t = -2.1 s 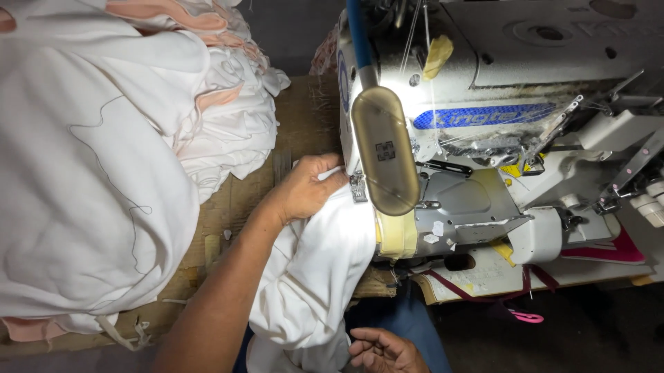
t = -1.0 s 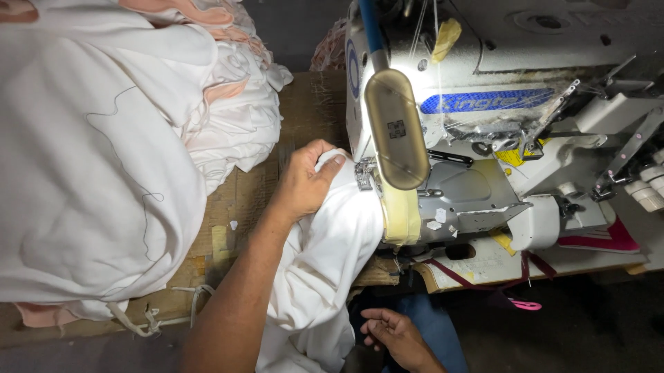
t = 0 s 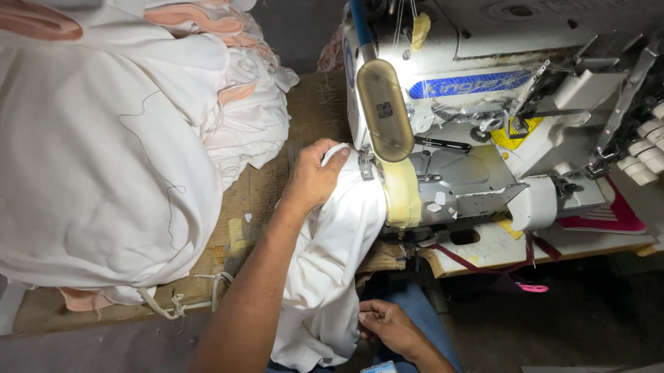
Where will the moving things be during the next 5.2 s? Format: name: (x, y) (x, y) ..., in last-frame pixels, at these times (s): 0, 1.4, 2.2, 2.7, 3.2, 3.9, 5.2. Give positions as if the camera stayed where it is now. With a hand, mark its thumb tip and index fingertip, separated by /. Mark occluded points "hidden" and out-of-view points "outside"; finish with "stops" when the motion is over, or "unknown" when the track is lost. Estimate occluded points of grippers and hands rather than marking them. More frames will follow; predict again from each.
white garment with peach trim: (329, 249) (340, 314) (317, 363) (280, 353) (275, 355) (275, 349) (278, 354)
black thread snips: (444, 143) (444, 143) (444, 143) (444, 143) (411, 223) (360, 344) (360, 350)
left hand: (347, 149)/(348, 157) (321, 312)/(313, 312) (312, 363)/outside (284, 367)/outside (319, 335)/(332, 354) (328, 344)/(338, 360) (334, 350)/(338, 369)
right hand: (358, 314)/(353, 312) (361, 310)/(362, 322) (332, 334)/(341, 339) (420, 162)/(429, 144) (496, 177)/(495, 177) (350, 353)/(353, 330) (347, 359)/(350, 342)

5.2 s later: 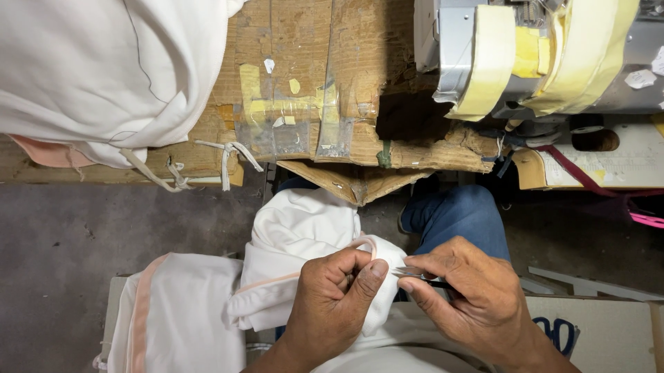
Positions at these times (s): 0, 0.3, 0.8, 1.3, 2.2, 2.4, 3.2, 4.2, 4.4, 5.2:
black thread snips: (423, 276) (421, 276) (416, 280) (428, 286) (429, 283) (429, 283) (430, 291) (418, 314) (459, 299) (420, 296)
left hand: (383, 265)/(382, 285) (383, 267)/(378, 287) (385, 270)/(380, 292) (387, 271)/(378, 295) (392, 276)/(384, 297) stops
right hand: (401, 281)/(407, 261) (400, 282)/(407, 261) (396, 287)/(404, 266) (408, 294)/(416, 270) (408, 291)/(418, 266) (408, 291)/(418, 268) (408, 296)/(415, 276) (405, 299)/(400, 291) (431, 290)/(428, 302) (405, 300)/(410, 274)

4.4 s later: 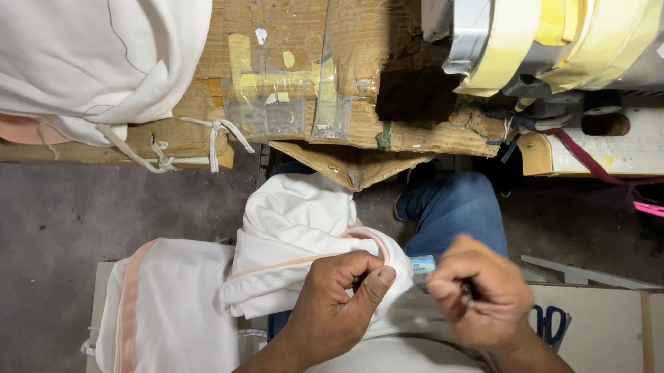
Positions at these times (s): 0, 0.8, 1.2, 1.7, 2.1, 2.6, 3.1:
black thread snips: (464, 289) (422, 285) (418, 282) (412, 285) (423, 284) (416, 282) (447, 254)
right hand: (431, 279)/(428, 291) (403, 289)/(410, 262) (397, 287)/(405, 259) (399, 290)/(398, 274) (406, 292)/(413, 263) (396, 286)/(404, 260) (432, 266)/(421, 248)

